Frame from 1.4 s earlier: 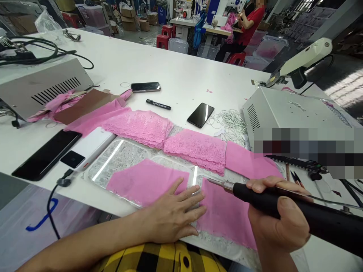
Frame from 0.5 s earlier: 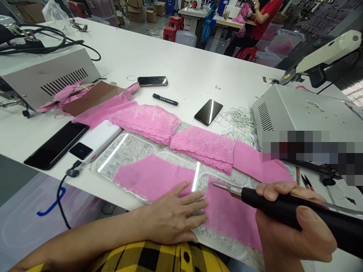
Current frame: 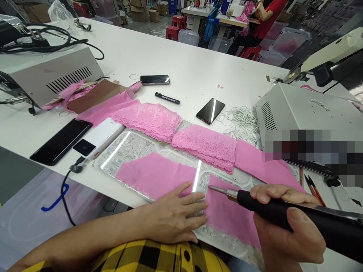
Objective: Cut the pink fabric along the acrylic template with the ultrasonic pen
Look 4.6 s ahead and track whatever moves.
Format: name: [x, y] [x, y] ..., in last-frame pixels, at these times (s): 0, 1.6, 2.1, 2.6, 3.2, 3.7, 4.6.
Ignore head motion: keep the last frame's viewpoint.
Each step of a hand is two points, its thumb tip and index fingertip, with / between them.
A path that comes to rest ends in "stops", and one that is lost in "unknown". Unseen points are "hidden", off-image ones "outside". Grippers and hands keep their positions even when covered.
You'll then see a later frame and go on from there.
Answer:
black ultrasonic cutting pen: [295, 217] hidden [322, 252] [322, 252] hidden hidden hidden
pink lace panel with lining: [233, 215] [246, 223] [245, 223] [172, 188] [160, 186] [160, 184] [136, 89]
pink lace panel with lining: [156, 175] [156, 175] [156, 175] [156, 175] hidden hidden [155, 96]
left hand: [200, 244]/[207, 219] [273, 216]/[275, 225] [281, 229]/[280, 229] [147, 171]/[150, 176] [126, 171]/[133, 177] [121, 184]/[127, 182] [117, 86]/[120, 92]

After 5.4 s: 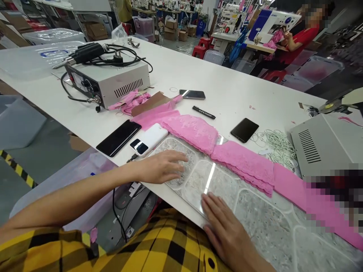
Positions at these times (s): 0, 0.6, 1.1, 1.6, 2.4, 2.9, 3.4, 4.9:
sheer pink lace piece: [244, 162] [243, 158] [241, 157] [242, 158] [237, 154] [242, 159] [230, 172] [212, 190]
sheer pink lace piece: hidden hidden hidden hidden hidden hidden [255, 163] [246, 156]
left hand: [179, 176]/[183, 175] [228, 159]/[227, 153] [227, 156]/[225, 151] [228, 156]/[225, 152] [232, 153]/[229, 148] [228, 138]/[226, 142] [199, 162]/[202, 166] [216, 153]/[214, 154]
right hand: [208, 219]/[201, 201] [262, 171]/[258, 167] [261, 174]/[255, 169] [259, 173]/[254, 171] [243, 162]/[237, 163] [272, 170]/[263, 162] [243, 201]/[240, 195] [226, 158]/[223, 160]

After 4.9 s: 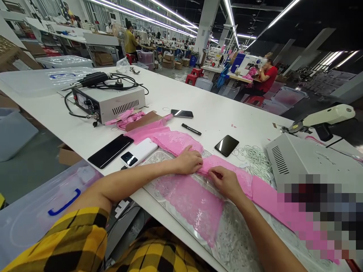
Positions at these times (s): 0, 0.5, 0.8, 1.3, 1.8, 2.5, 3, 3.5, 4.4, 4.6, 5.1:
sheer pink lace piece: [226, 169] [229, 170] [232, 170] [229, 169] [302, 176] outside outside outside outside outside hidden
plain pink fabric piece: [284, 210] [284, 210] [284, 210] [284, 210] [284, 210] [284, 210] outside [341, 222] outside outside outside
left hand: [201, 167]/[200, 168] [205, 165]/[203, 170] [208, 163]/[206, 168] [208, 161]/[206, 162] [251, 175]/[246, 176] [239, 243]/[233, 242] [265, 198]/[263, 193] [265, 197]/[264, 191] [255, 233]/[250, 233] [250, 243]/[248, 245] [245, 242]/[239, 244]
right hand: [209, 172]/[207, 174] [213, 171]/[213, 176] [208, 168]/[209, 171] [235, 159]/[234, 162] [323, 172]/[322, 172] outside [331, 254]/[324, 252] [306, 226]/[297, 223] outside outside outside

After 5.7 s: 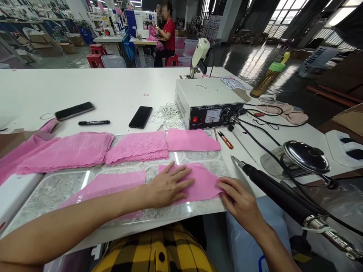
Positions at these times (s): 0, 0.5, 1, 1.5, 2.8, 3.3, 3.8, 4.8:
plain pink fabric piece: [192, 183] [190, 181] [185, 178] [186, 178] [139, 187] [122, 195] [110, 204] [117, 201]
left hand: [188, 197]/[195, 181] [199, 195]/[199, 186] [217, 188]/[215, 192] [220, 194]/[216, 192] [98, 174]/[100, 180] [73, 192]/[85, 195] [59, 221]/[64, 225] [86, 220]/[93, 205]

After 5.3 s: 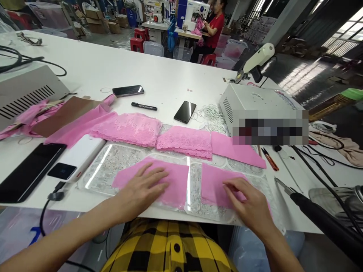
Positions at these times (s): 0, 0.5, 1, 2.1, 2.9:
black ultrasonic cutting pen: [329, 227] [329, 227] [329, 227] [340, 235] outside
plain pink fabric piece: [227, 189] [235, 188] [239, 187] [232, 189] [232, 189]
left hand: [161, 189]/[172, 185] [210, 191]/[208, 194] [222, 193]/[226, 193] [245, 204]/[255, 198] [246, 206]/[256, 201]
right hand: [228, 186]/[223, 184] [273, 210]/[268, 204] [277, 210]/[271, 201] [304, 217]/[347, 221] outside

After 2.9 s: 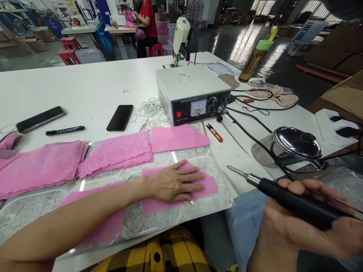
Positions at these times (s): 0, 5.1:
left hand: [192, 200]/[203, 189] [97, 262]/[115, 248]

